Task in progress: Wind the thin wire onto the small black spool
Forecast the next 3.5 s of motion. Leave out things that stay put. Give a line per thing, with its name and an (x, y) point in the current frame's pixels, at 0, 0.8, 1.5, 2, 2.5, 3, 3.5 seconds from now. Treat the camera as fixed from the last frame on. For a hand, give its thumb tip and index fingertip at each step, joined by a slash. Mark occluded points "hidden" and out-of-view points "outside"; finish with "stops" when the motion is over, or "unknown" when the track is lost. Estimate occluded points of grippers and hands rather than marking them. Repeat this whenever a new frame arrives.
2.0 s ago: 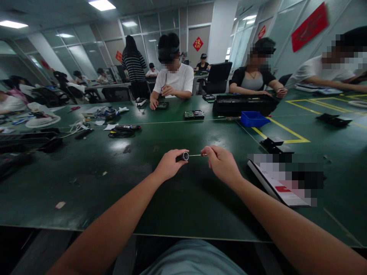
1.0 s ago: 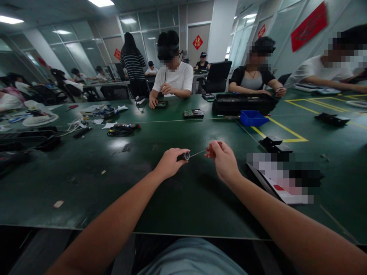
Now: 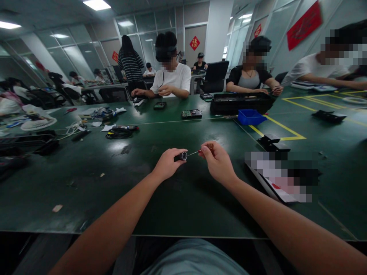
small red-handled screwdriver: (200, 151) (200, 151) (200, 150) (199, 152) (200, 150) (203, 150) (207, 138)
small round metal spool insert: (184, 156) (184, 156) (184, 155) (184, 156) (184, 156) (183, 153) (204, 158)
right hand: (202, 146)/(200, 148) (203, 145)/(201, 148) (203, 146)/(201, 148) (200, 147)/(201, 151) (203, 145)/(202, 146) (208, 140)/(207, 146) (214, 137)/(211, 136)

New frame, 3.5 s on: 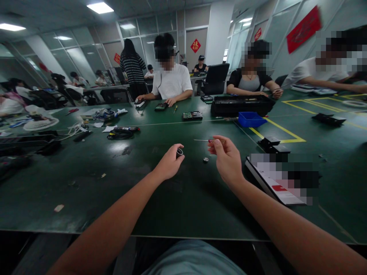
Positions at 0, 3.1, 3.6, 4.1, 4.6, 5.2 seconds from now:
black cylindrical tool with silver rim: (179, 153) hidden (129, 145) (184, 158) (182, 158) (181, 155)
small red-handled screwdriver: (208, 141) (204, 148) (205, 148) (204, 149) (200, 160) (201, 150)
small round metal spool insert: (205, 160) hidden hidden hidden (185, 158) (184, 154)
right hand: (215, 139)/(212, 138) (210, 143)/(206, 144) (211, 143)/(206, 144) (210, 143)/(206, 145) (202, 148)/(202, 156) (207, 146)/(204, 146)

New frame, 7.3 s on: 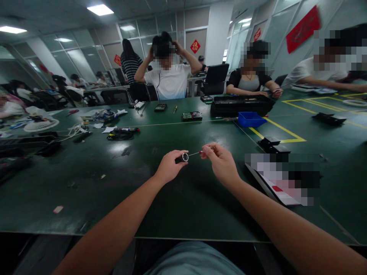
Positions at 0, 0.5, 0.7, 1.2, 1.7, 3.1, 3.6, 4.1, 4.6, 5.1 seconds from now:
black cylindrical tool with silver rim: (182, 158) (181, 156) (181, 157) (179, 151) (191, 162) hidden hidden (27, 175) (110, 153) (178, 151)
small red-handled screwdriver: (201, 152) (205, 151) (206, 150) (207, 148) (209, 146) (204, 149) (204, 150) (204, 150) (204, 151) (206, 148)
small round metal spool insert: (186, 157) (185, 155) (188, 158) (192, 162) hidden hidden hidden hidden hidden hidden
left hand: (186, 162)/(189, 151) (184, 161)/(188, 151) (185, 162)/(188, 152) (183, 156)/(183, 146) (195, 166)/(194, 161) unknown
right hand: (204, 147)/(203, 149) (211, 143)/(209, 148) (212, 143)/(210, 146) (215, 141)/(211, 145) (218, 140)/(214, 143) (211, 142)/(207, 146) (211, 143)/(207, 146) (209, 143)/(206, 146) (210, 143)/(207, 146) (213, 142)/(210, 145)

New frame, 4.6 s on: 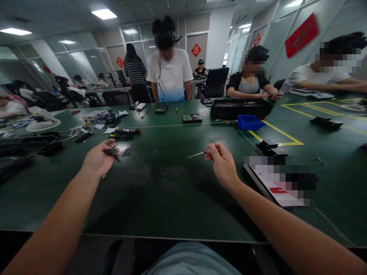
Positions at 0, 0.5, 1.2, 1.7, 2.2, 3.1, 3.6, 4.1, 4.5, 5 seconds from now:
black cylindrical tool with silver rim: (112, 153) (178, 152) (182, 161) (182, 158) (182, 158) (182, 160) stops
small red-handled screwdriver: (204, 153) (206, 150) (201, 162) (201, 153) (201, 153) (200, 157) (202, 153) (203, 153) (202, 153) (200, 155)
left hand: (113, 149)/(113, 142) (180, 154)/(185, 146) (186, 166)/(190, 157) stops
right hand: (210, 145)/(206, 148) (213, 144)/(209, 147) (201, 149)/(202, 158) (207, 147)/(203, 148) (207, 147)/(204, 153) (204, 150)/(199, 156) (207, 146)/(204, 149) (211, 145)/(206, 148) (209, 146)/(205, 149) (203, 151)/(201, 153)

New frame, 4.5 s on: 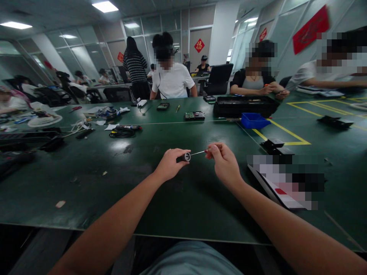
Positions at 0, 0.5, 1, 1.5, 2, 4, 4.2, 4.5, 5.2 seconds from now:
black cylindrical tool with silver rim: (184, 157) (184, 160) (182, 158) (181, 158) (188, 171) hidden hidden (43, 163) (143, 143)
small round metal spool insert: (188, 157) (188, 160) (192, 174) (192, 174) (192, 174) hidden hidden hidden hidden
left hand: (188, 162)/(191, 152) (186, 162)/(192, 153) (185, 161)/(189, 151) (189, 160)/(188, 160) (194, 177)/(191, 173) unknown
right hand: (212, 145)/(208, 148) (207, 149)/(204, 151) (209, 148)/(206, 149) (210, 147)/(207, 148) (209, 147)/(205, 148) stops

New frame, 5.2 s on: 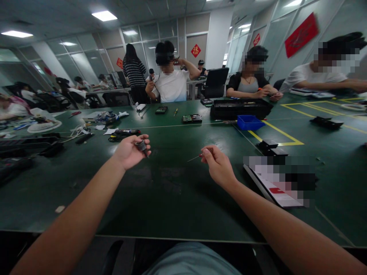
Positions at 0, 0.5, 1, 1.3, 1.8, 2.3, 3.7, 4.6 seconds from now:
black cylindrical tool with silver rim: (142, 147) (188, 161) (187, 162) (187, 163) (187, 163) (188, 163) (188, 163) (186, 160)
small red-handled screwdriver: (201, 155) (202, 154) (213, 154) (206, 152) (206, 153) (205, 157) (204, 157) (202, 156)
left hand: (141, 143)/(146, 137) (197, 167)/(195, 159) (194, 168)/(195, 157) (195, 169)/(196, 157) (193, 169)/(195, 157) (193, 169)/(194, 159) (194, 167)/(195, 157) (191, 165)/(193, 156)
right hand: (204, 150)/(201, 153) (206, 148)/(203, 151) (220, 141)/(215, 150) (213, 145)/(209, 148) (212, 147)/(208, 149) (202, 154)/(209, 160) (201, 156)/(208, 161) (207, 151)/(202, 151)

